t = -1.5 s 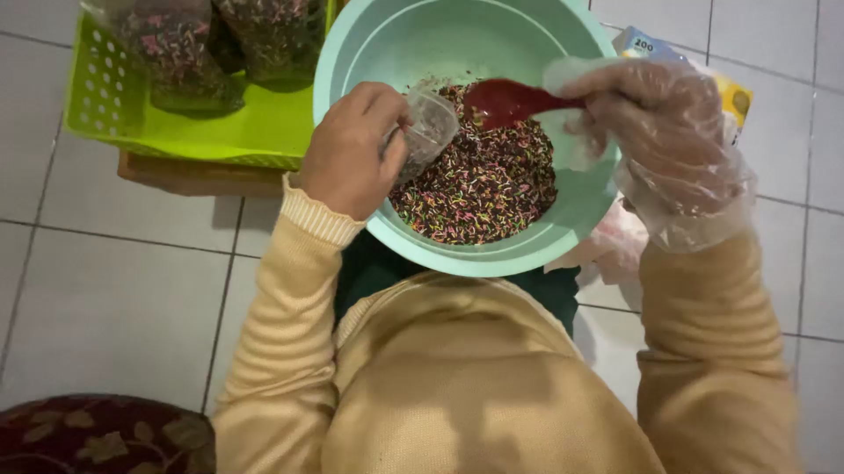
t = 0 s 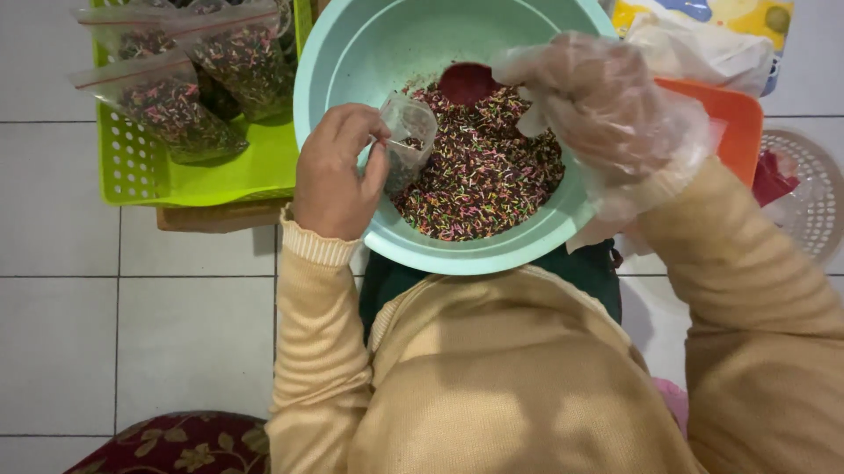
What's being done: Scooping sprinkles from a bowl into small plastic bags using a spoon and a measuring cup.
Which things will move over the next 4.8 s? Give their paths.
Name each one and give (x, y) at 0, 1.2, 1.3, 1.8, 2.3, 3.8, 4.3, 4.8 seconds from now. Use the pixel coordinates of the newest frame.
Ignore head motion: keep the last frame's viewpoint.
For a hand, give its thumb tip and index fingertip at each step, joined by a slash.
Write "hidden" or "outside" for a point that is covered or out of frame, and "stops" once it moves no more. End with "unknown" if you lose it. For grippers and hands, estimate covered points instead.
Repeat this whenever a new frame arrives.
dark red plastic spoon: (472, 83) (466, 119) (460, 136) (481, 97) (469, 91) (455, 83) (468, 102) (449, 73)
right hand: (545, 68)/(502, 77) (519, 100)/(495, 108) (517, 118)/(485, 117) (554, 71)/(524, 69) (568, 86)/(515, 80) (518, 72)/(490, 74) (537, 66)/(514, 80) (539, 59)/(512, 58)

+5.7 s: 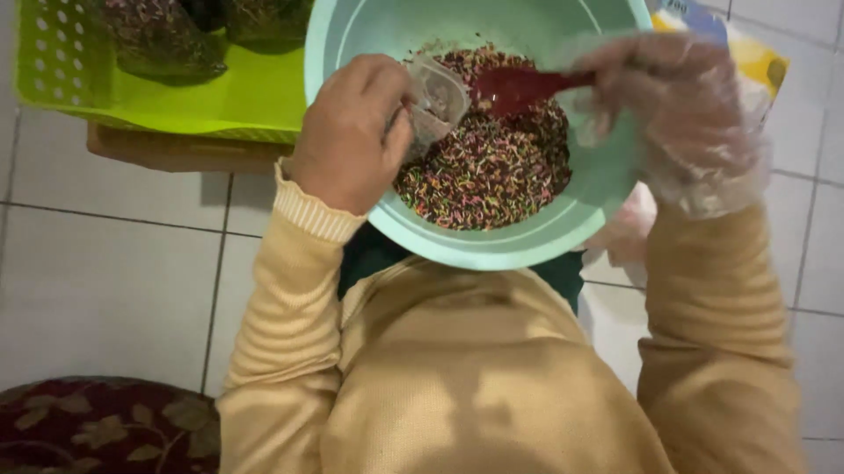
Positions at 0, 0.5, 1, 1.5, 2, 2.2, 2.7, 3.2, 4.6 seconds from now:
dark red plastic spoon: (516, 88) (553, 42) (543, 109) (540, 109) (571, 75) (565, 117) (542, 131) (566, 79) (553, 90)
small clear zip bag, partly filled with sprinkles: (433, 108) (433, 110) (431, 109) (423, 112) (413, 114) (415, 111) (419, 111) stops
left hand: (397, 111)/(407, 100) (398, 89)/(412, 84) (389, 84)/(405, 79) (386, 84)/(395, 76) (386, 77)/(393, 70) (384, 75)/(390, 68) (380, 82)/(393, 72) (380, 83)/(393, 76) (386, 83)/(401, 78)
right hand: (656, 70)/(592, 68) (624, 59)/(595, 48) (587, 96)/(577, 92) (595, 80)/(576, 83) (573, 123)/(591, 107) (575, 152)/(586, 113) (617, 100)/(583, 99) (601, 80)/(592, 89) (604, 84)/(577, 87)

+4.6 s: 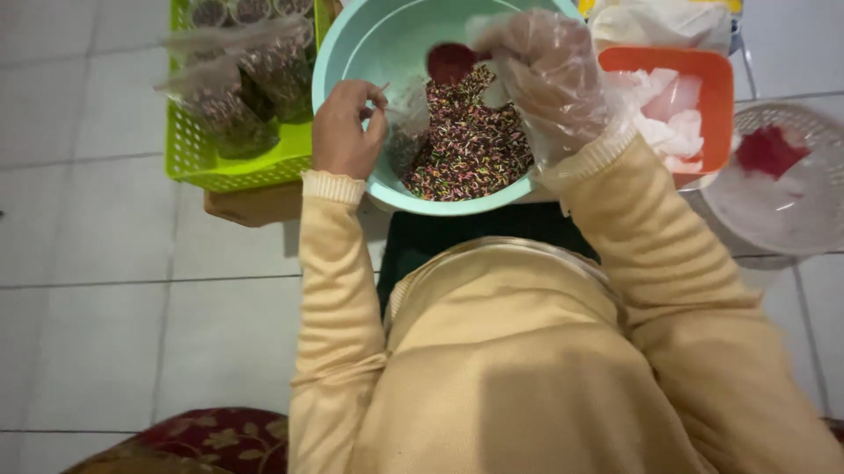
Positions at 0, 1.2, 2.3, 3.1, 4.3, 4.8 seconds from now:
dark red plastic spoon: (455, 61) (439, 118) (486, 120) (499, 123) (460, 121) (459, 118)
left hand: (373, 113)/(382, 106) (379, 117)/(385, 114) (382, 123)/(385, 110) (390, 138)/(388, 120) (388, 137)/(389, 98) (221, 208)/(229, 210)
right hand: (492, 44)/(467, 51) (491, 100)/(458, 103) (529, 91)/(512, 85) (528, 102)/(512, 89) (500, 130)/(482, 113) (504, 134)/(486, 117)

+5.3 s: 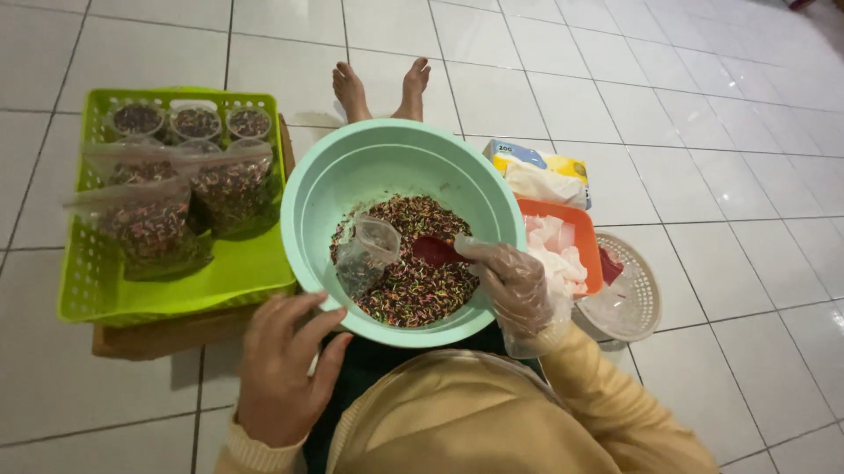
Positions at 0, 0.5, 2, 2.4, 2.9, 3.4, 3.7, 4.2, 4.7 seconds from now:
dark red plastic spoon: (438, 252) (430, 250) (443, 250) (448, 250) (422, 237) (434, 215) (438, 212) (429, 252) (439, 240)
left hand: (345, 339)/(340, 313) (314, 396)/(314, 388) (328, 418)/(325, 387) (320, 413)/(321, 387) (327, 431)/(327, 401) (309, 436)/(300, 409) (302, 473)/(264, 452) outside/(217, 464) (222, 418)/(181, 428)
right hand: (479, 265)/(464, 253) (480, 260)/(467, 244) (472, 261)/(457, 253) (477, 261)/(462, 250) (462, 247)/(451, 238) (468, 239)/(457, 228) (474, 261)/(462, 237) (458, 294)/(439, 281) (457, 254)/(451, 257)

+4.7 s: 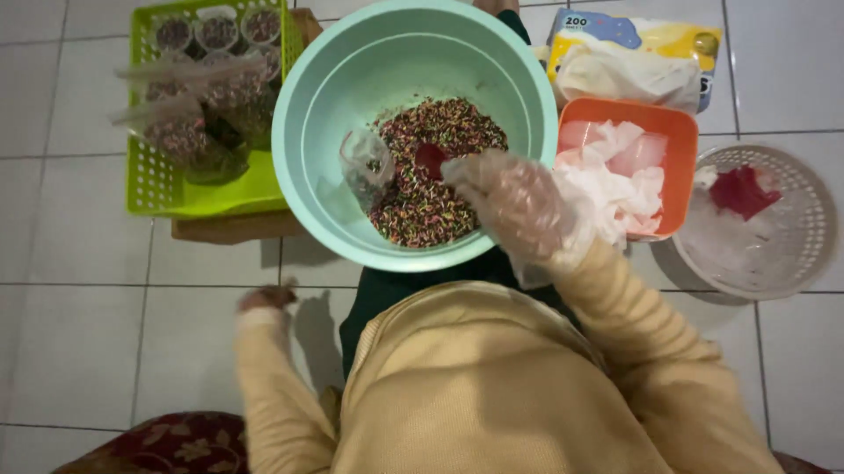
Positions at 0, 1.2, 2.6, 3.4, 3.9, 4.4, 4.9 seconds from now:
dark red plastic spoon: (433, 161) (436, 116) (414, 134) (420, 143) (362, 126) (399, 143) (415, 126)
small clear zip bag, partly filled with sprinkles: (367, 167) (372, 152) stops
left hand: (302, 296)/(278, 297) (348, 153)/(355, 147) (352, 160)/(357, 149) (339, 160)/(349, 152) stops
right hand: (453, 178)/(447, 180) (465, 106)/(457, 111) (456, 140)/(440, 128) (463, 145)/(436, 137) (442, 165)/(392, 132) (473, 160)/(434, 134) (455, 120)/(429, 119)

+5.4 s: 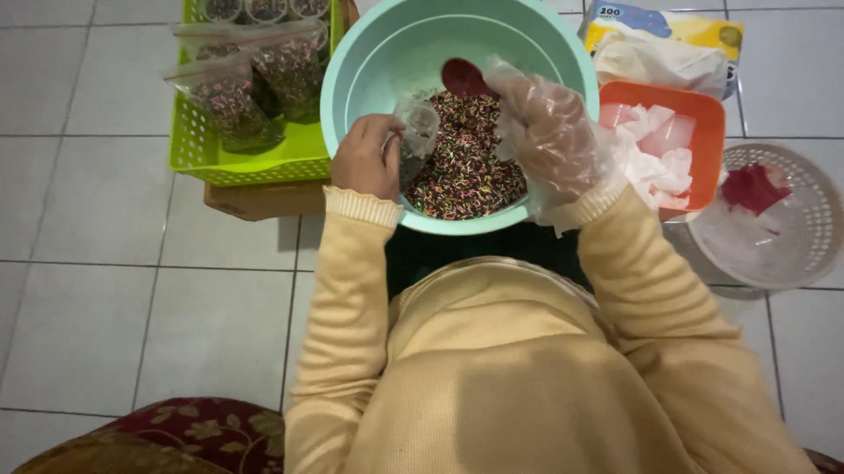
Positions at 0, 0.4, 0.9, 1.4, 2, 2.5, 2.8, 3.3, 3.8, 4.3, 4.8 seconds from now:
dark red plastic spoon: (467, 79) (473, 127) (439, 98) (507, 101) (483, 121) (446, 104) (468, 119) (476, 105) (473, 93) (476, 119) (453, 90)
left hand: (393, 137)/(400, 128) (395, 143)/(402, 133) (397, 142)/(403, 134) (398, 142)/(404, 134) (409, 147)/(410, 137) (411, 149)/(411, 137) (407, 152)/(406, 138) (394, 152)/(396, 141) stops
right hand: (529, 117)/(492, 89) (508, 115)/(487, 118) (520, 114)/(476, 100) (552, 97)/(534, 101) (511, 120)/(502, 125) (512, 103)/(485, 102) (500, 125)/(476, 121) (517, 116)/(489, 101) (513, 122)/(487, 107) (514, 129)/(490, 120) (506, 130)/(479, 106)

